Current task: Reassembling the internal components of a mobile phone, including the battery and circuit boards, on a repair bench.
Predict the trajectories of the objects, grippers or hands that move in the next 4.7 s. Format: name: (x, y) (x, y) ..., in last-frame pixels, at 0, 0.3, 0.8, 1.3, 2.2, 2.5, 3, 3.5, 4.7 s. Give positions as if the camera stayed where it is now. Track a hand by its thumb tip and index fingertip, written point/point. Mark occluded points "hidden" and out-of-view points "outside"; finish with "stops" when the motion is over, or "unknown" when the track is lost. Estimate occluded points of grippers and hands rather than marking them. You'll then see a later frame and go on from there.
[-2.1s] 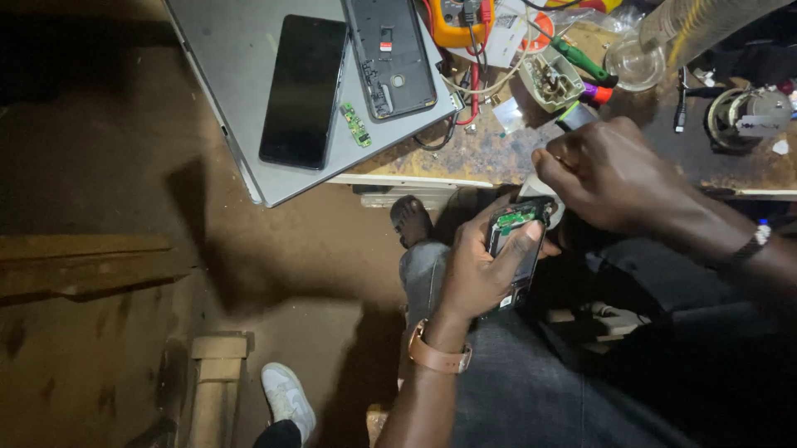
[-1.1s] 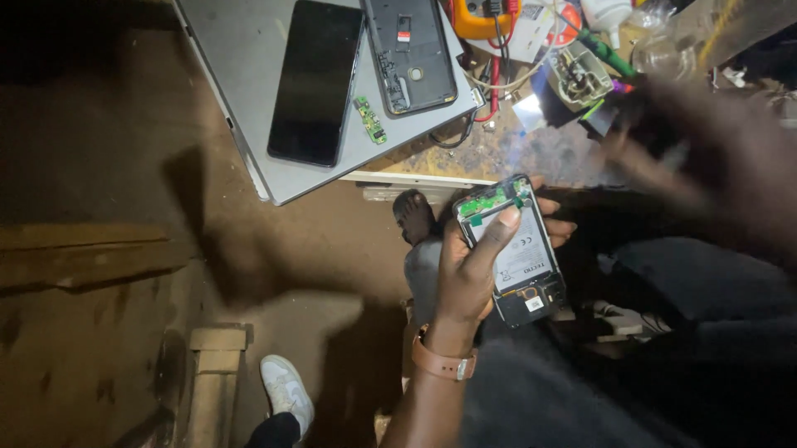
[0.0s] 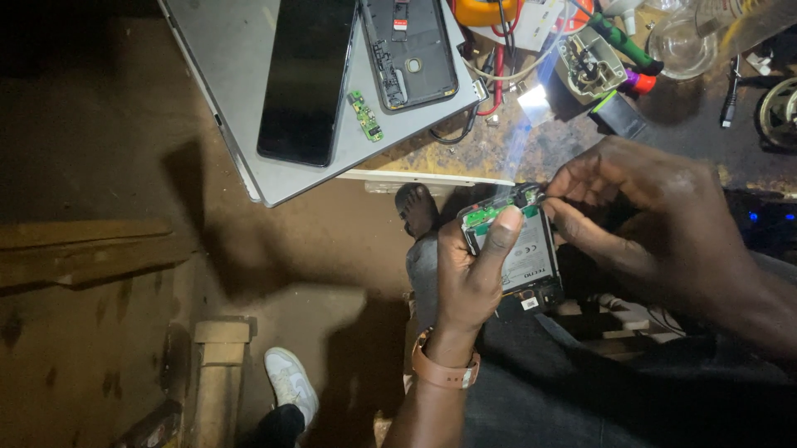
opened phone with exposed battery and green board: (516, 253) (517, 254) (514, 253) (516, 252) (516, 254) (512, 253) (513, 256) (516, 260) (528, 266)
left hand: (511, 214)/(530, 223) (514, 218)/(533, 221) (512, 217)/(530, 221) (523, 223)/(512, 261) (514, 220)/(526, 235) (513, 219)/(527, 222) (513, 221)/(523, 242) (515, 217)/(521, 234) (520, 231)/(513, 194)
right hand: (549, 212)/(556, 202) (547, 214)/(552, 195) (544, 211)/(547, 190) (553, 213)/(547, 194) (541, 204)/(529, 191) (543, 214)/(536, 192) (540, 215)/(534, 206) (546, 211)/(539, 200) (549, 215)/(531, 194)

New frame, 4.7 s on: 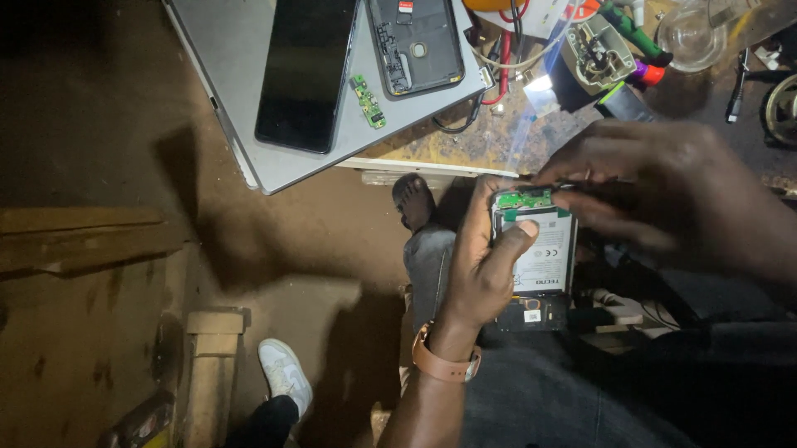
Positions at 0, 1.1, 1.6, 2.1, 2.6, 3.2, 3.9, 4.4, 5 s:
opened phone with exposed battery and green board: (533, 258) (515, 255) (521, 257) (525, 261) (524, 265) (529, 264) (539, 256) (544, 258) (547, 255)
left hand: (525, 222)/(519, 185) (429, 192)/(513, 172) (439, 192)/(519, 157) (450, 192)/(526, 171) (450, 189)/(547, 180) (449, 196)/(517, 160) (493, 216)/(520, 165) (530, 214)/(538, 177) (511, 216)/(513, 184)
right hand: (557, 206)/(538, 184) (514, 239)/(477, 211) (509, 241)/(510, 224) (510, 229)/(501, 210) (515, 252)/(518, 236) (547, 217)/(514, 187) (541, 200)/(531, 192) (564, 182)/(524, 172) (545, 204)/(554, 194)

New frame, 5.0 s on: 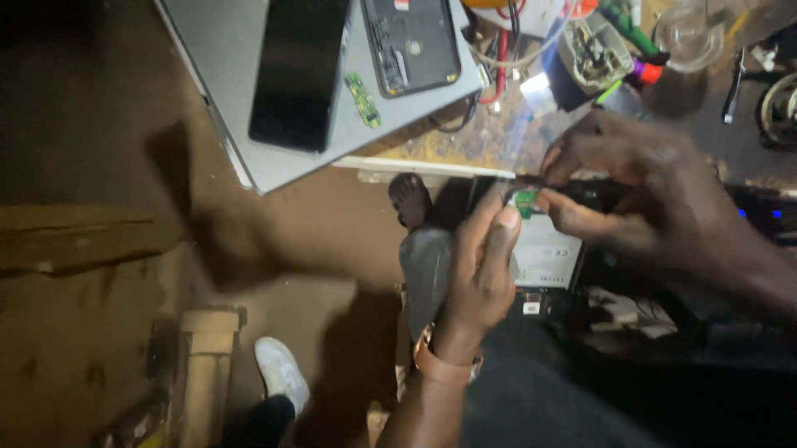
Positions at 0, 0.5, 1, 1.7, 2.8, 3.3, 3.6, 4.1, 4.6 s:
opened phone with exposed battery and green board: (543, 255) (559, 257) (560, 254) (574, 251) (555, 250) (555, 249) (554, 250) (558, 244) (561, 245)
left hand: (507, 216)/(510, 183) (533, 232)/(543, 237) (529, 241)/(547, 241) (542, 257)/(556, 230) (524, 226)/(537, 225) (523, 227)/(533, 227) (524, 231)/(535, 221) (544, 226)/(545, 211) (537, 230)/(540, 211)
right hand: (541, 204)/(550, 194) (556, 229)/(571, 216) (560, 244)/(568, 226) (555, 254)/(577, 229) (553, 224)/(566, 209) (538, 230)/(575, 215) (535, 231)/(572, 218) (540, 217)/(562, 207) (541, 214)/(563, 206)

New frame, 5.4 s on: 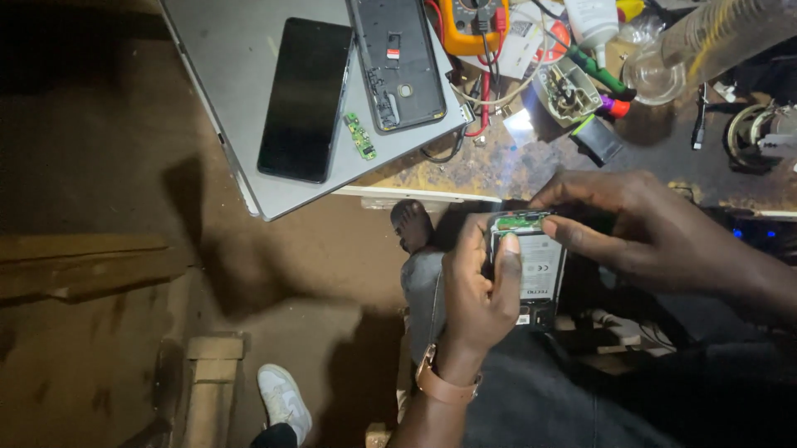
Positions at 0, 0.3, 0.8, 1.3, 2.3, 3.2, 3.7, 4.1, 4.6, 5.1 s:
opened phone with exposed battery and green board: (528, 269) (523, 268) (522, 264) (520, 264) (518, 263) (518, 263) (518, 264) (508, 265) stops
left hand: (514, 239)/(519, 227) (508, 231)/(508, 245) (509, 234)/(505, 245) (519, 235)/(508, 235) (506, 239)/(504, 241) (514, 241)/(502, 241) (514, 244)/(500, 244) (478, 227)/(472, 233) (476, 231)/(468, 237) (477, 235)/(474, 230)
right hand: (547, 230)/(528, 220) (537, 230)/(516, 221) (533, 233)/(515, 218) (533, 235)/(512, 220) (529, 237)/(507, 216) (529, 241)/(506, 218) (535, 249)/(509, 221) (593, 208)/(603, 141) (545, 323)/(490, 235) (540, 317)/(499, 232)

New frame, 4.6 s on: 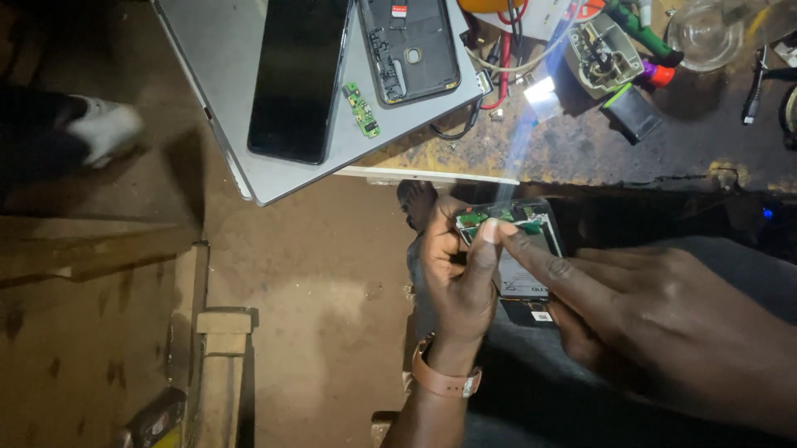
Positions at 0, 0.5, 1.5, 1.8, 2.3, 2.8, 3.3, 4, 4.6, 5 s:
opened phone with exposed battery and green board: (518, 261) (519, 263) (526, 267) (527, 247) (540, 258) (541, 252) (552, 257) (565, 257) (557, 259) (557, 259)
left hand: (489, 226)/(479, 230) (490, 232)/(486, 223) (495, 232)/(491, 209) (480, 220)/(483, 193) (491, 224)/(490, 205) (495, 219)/(499, 200) (495, 226)/(499, 204) (489, 239)/(502, 197) (498, 233)/(499, 216) (502, 233)/(505, 210)
right hand: (563, 328)/(505, 230) (557, 320)/(514, 227) (554, 283)/(552, 216) (560, 265)/(607, 272) (565, 279)/(617, 273) (562, 269)/(631, 271) (575, 269)/(642, 278) (582, 263)/(635, 288) (576, 268)/(652, 276) (577, 266)/(637, 279)

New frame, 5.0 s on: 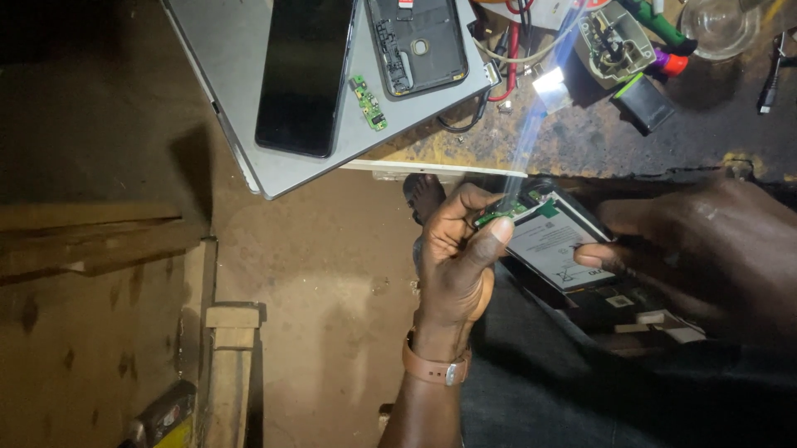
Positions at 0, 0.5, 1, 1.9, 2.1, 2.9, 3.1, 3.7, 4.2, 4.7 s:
opened phone with exposed battery and green board: (560, 250) (556, 254) (555, 254) (555, 258) (555, 258) (548, 238) (543, 239) (543, 240) (544, 244) (543, 249)
left hand: (504, 223)/(508, 200) (505, 221)/(501, 214) (506, 221)/(502, 211) (507, 229)/(497, 230) (507, 227)/(501, 226) (525, 229)/(516, 224) (528, 230)/(520, 225) (523, 231)/(519, 223) (492, 227)/(497, 184) (497, 230)/(499, 201)
right hand: (581, 258)/(643, 271) (578, 264)/(627, 273) (578, 265)/(634, 274) (575, 273)/(632, 278) (572, 271)/(625, 285) (550, 234)/(561, 205) (544, 232)/(559, 210) (544, 234)/(530, 194) (553, 264)/(524, 179) (550, 271)/(520, 190)

